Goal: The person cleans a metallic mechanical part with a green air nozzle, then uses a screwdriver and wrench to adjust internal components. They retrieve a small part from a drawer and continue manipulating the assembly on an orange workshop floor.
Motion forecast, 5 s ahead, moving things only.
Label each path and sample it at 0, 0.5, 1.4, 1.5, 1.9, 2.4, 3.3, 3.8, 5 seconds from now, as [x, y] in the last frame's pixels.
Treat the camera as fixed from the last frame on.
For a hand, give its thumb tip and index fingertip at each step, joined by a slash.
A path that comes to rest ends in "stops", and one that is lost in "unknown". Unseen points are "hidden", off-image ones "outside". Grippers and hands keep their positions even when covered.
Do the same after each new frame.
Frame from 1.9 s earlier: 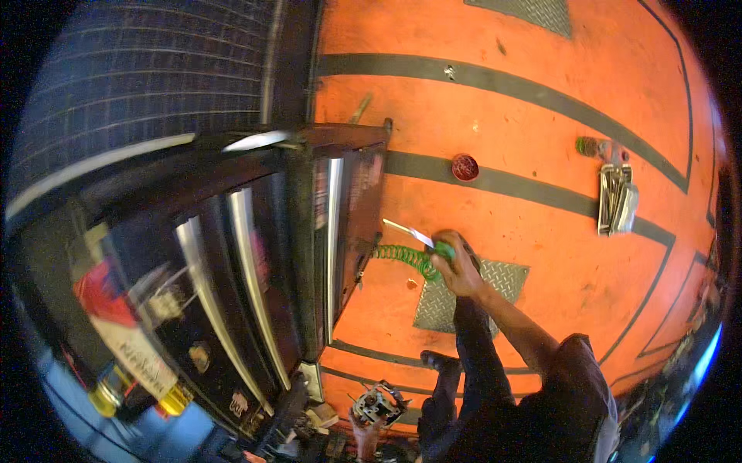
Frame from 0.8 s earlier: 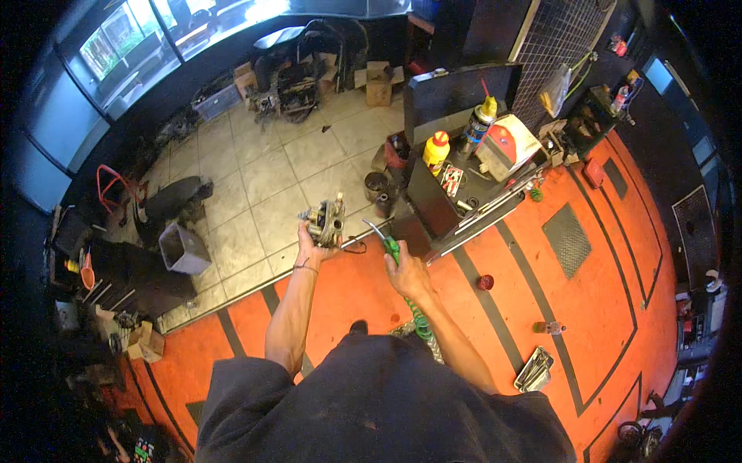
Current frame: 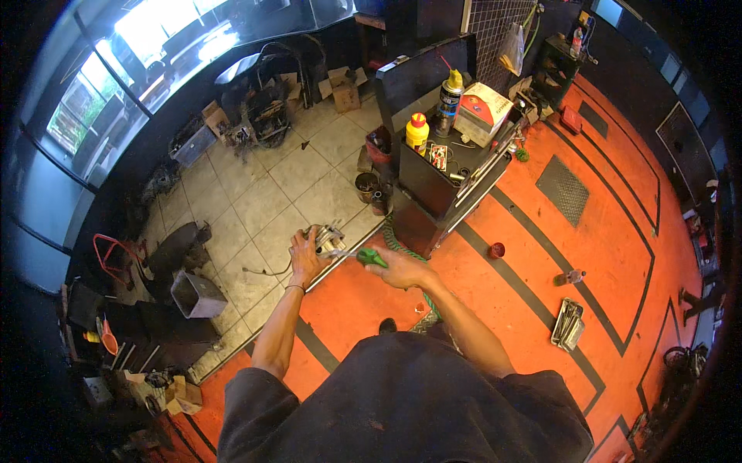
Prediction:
metal engine cylinder head: [327, 243] [328, 251] [317, 258] [312, 259] [316, 267] [317, 269] [327, 275] [323, 275] [315, 286]
green air blow gun with coiled hose: [366, 256] [360, 253] [358, 282] [363, 273] [355, 274] [355, 288] [353, 285] [359, 299] [351, 296]
left hand: [329, 259]/[315, 227] [314, 262]/[332, 241] [321, 269]/[303, 241] [320, 267]/[298, 244] [320, 272]/[297, 255] [312, 260]/[324, 261] [319, 268]/[332, 267] [307, 275]/[324, 270] [298, 287]/[315, 280]
right hand: [370, 258]/[377, 240] [358, 267]/[362, 253] [358, 291]/[365, 275] [361, 289]/[369, 272] [358, 283]/[366, 268] [359, 299]/[366, 289] [355, 296]/[363, 285] [361, 312]/[367, 303] [355, 307]/[361, 299]

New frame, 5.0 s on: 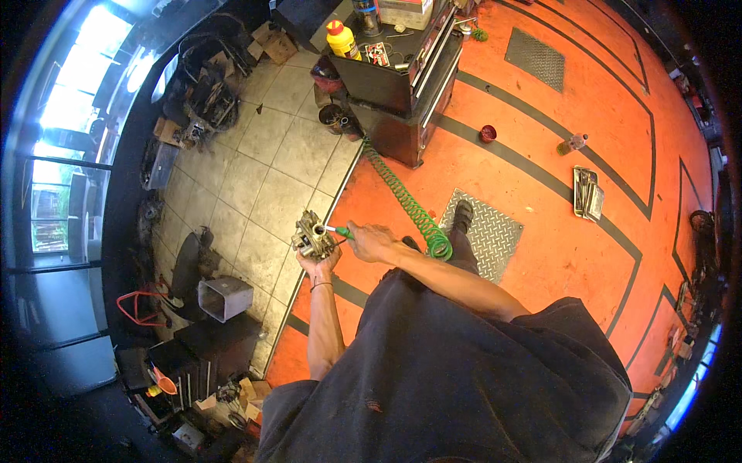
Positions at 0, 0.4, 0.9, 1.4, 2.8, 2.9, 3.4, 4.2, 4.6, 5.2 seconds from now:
metal engine cylinder head: [313, 236] [316, 236] [306, 235] [301, 233] [289, 247] [289, 248] [286, 242] [304, 226] [310, 224] [313, 225]
green air blow gun with coiled hose: [343, 231] [344, 219] [357, 215] [341, 224] [327, 232] [327, 233] [345, 238] [349, 233] [347, 219] [335, 216]
left hand: [296, 244]/[310, 230] [299, 243]/[315, 232] [297, 246]/[303, 236] [289, 248]/[291, 234] [275, 249]/[297, 229] [275, 249]/[298, 228] [270, 244]/[294, 221] [302, 229]/[280, 217] [318, 240]/[306, 208] [311, 242]/[326, 213]
right hand: [351, 241]/[355, 231] [351, 230]/[355, 220] [359, 231]/[363, 220] [347, 234]/[351, 222] [334, 242]/[337, 230] [335, 244]/[338, 231] [352, 249]/[356, 239] [353, 245]/[358, 233] [349, 238]/[353, 227] [337, 230]/[341, 212]

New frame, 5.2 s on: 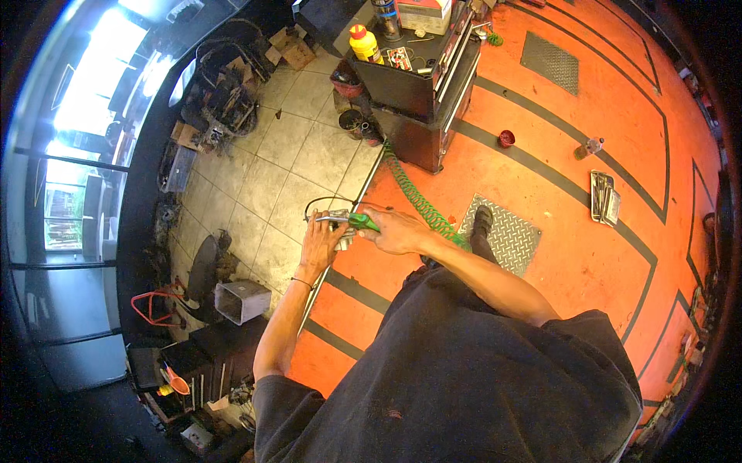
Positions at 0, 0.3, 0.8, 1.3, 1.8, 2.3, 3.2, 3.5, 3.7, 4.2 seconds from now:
metal engine cylinder head: [335, 229] [337, 225] [346, 201] [347, 239] [358, 271] [444, 215] [555, 169] [550, 174] stops
green air blow gun with coiled hose: [358, 220] [361, 228] [374, 232] [429, 55] [427, 81] [427, 81] hidden hidden hidden hidden
yellow-handled screwdriver: hidden hidden hidden hidden hidden hidden hidden [605, 189] [606, 184] [629, 196]
left hand: [332, 246]/[348, 217] [338, 237]/[352, 213] [351, 217]/[341, 184] [351, 239]/[330, 227] [377, 255]/[358, 241] [466, 214]/[450, 194] [550, 169]/[546, 158] [546, 175]/[539, 166] [541, 176]/[534, 165] [540, 167]/[537, 164]
right hand: [361, 233]/[365, 215] [363, 246]/[364, 228] [373, 249]/[377, 232] [420, 60]/[430, 52] [529, 160]/[507, 162] [550, 286]/[546, 288] [612, 179]/[614, 178] [606, 184]/[608, 185] [608, 174]/[611, 178] [631, 201]/[634, 199]

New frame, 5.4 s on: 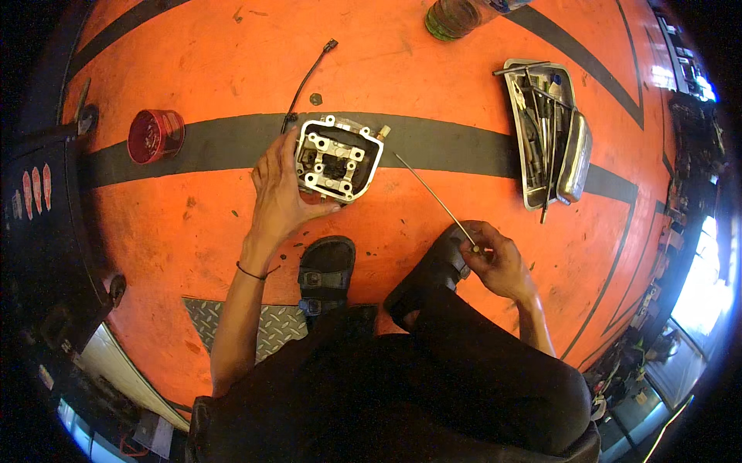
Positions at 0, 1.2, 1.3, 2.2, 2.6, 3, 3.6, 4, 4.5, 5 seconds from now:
yellow-handled screwdriver: [468, 237] [454, 109] [452, 107] [443, 111] [448, 112] [450, 116] [425, 115] [426, 104] [425, 113] [430, 108]
left hand: [333, 203]/[293, 129] [330, 193]/[312, 126] stops
right hand: [469, 251]/[466, 227] [463, 86]/[481, 84] [455, 84]/[476, 86] [445, 88]/[470, 88] [458, 83]/[480, 85] [458, 91]/[479, 92] [378, 147]/[378, 140] [379, 147]/[384, 147] stops

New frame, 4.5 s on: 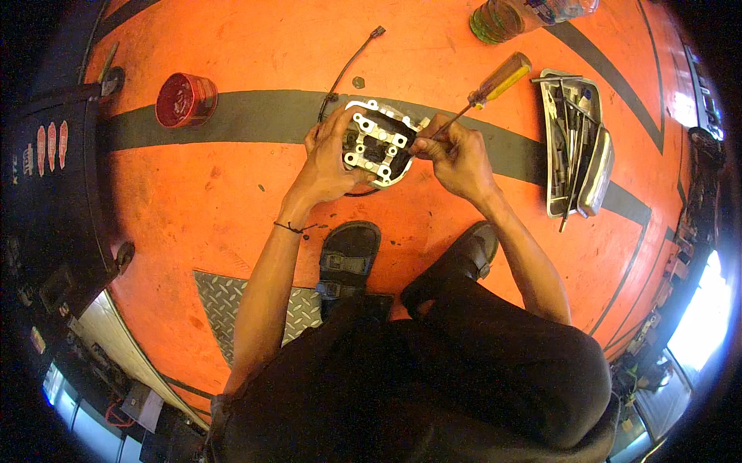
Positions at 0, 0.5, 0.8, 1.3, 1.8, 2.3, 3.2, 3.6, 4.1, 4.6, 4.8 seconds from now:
metal engine cylinder head: [378, 145] [377, 143] [377, 144] [379, 145] [375, 150] [381, 159] [397, 157] [410, 142] stops
yellow-handled screwdriver: [467, 109] [472, 105] [463, 108] [480, 138] [524, 181] [496, 204] [519, 238] [499, 241] [474, 248] [476, 229] [478, 225]
left hand: [371, 181]/[355, 110] [369, 179]/[357, 109] [373, 180]/[358, 110] [367, 176]/[357, 110] [384, 183]/[346, 125] [405, 192]/[351, 149] [387, 200]/[368, 133] [406, 180]/[393, 121] [414, 181]/[395, 122] stops
right hand: [424, 133]/[426, 135] [423, 135]/[427, 136] [420, 142]/[423, 144] [427, 154]/[428, 158] [466, 169]/[460, 170] [435, 188]/[434, 184] [534, 203]/[530, 165] [491, 252]/[487, 250] [479, 264]/[475, 246] [482, 257]/[481, 226] [484, 252]/[480, 222]

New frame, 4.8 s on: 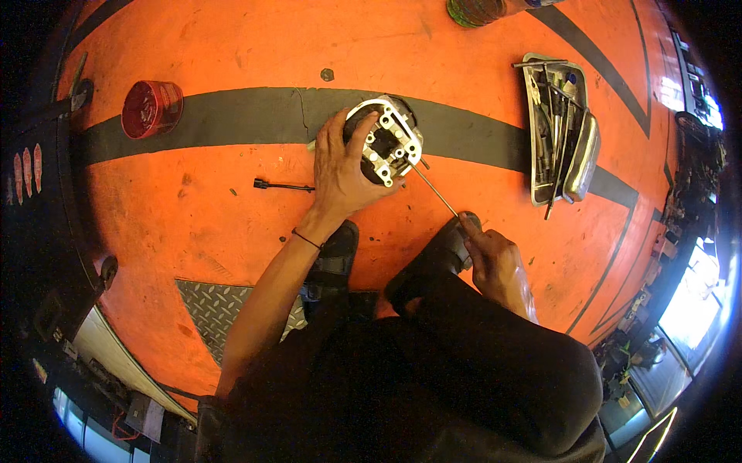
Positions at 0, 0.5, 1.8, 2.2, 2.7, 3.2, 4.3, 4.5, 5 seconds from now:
yellow-handled screwdriver: [458, 218] [452, 219] [444, 204] [427, 206] [416, 204] [420, 200] [427, 194] [434, 199] [439, 199]
left hand: [392, 178]/[370, 115] [392, 177]/[363, 112] [394, 178]/[344, 112] [394, 170]/[345, 107] [395, 168]/[348, 109] [394, 171]/[346, 114] [399, 166]/[346, 110] stops
right hand: [466, 245]/[460, 214] [462, 245]/[455, 215] [458, 235]/[449, 204] [442, 238]/[436, 207] [426, 240]/[425, 207] [427, 229]/[424, 201] [436, 221]/[435, 194] [436, 211]/[431, 188] [445, 213]/[438, 192]

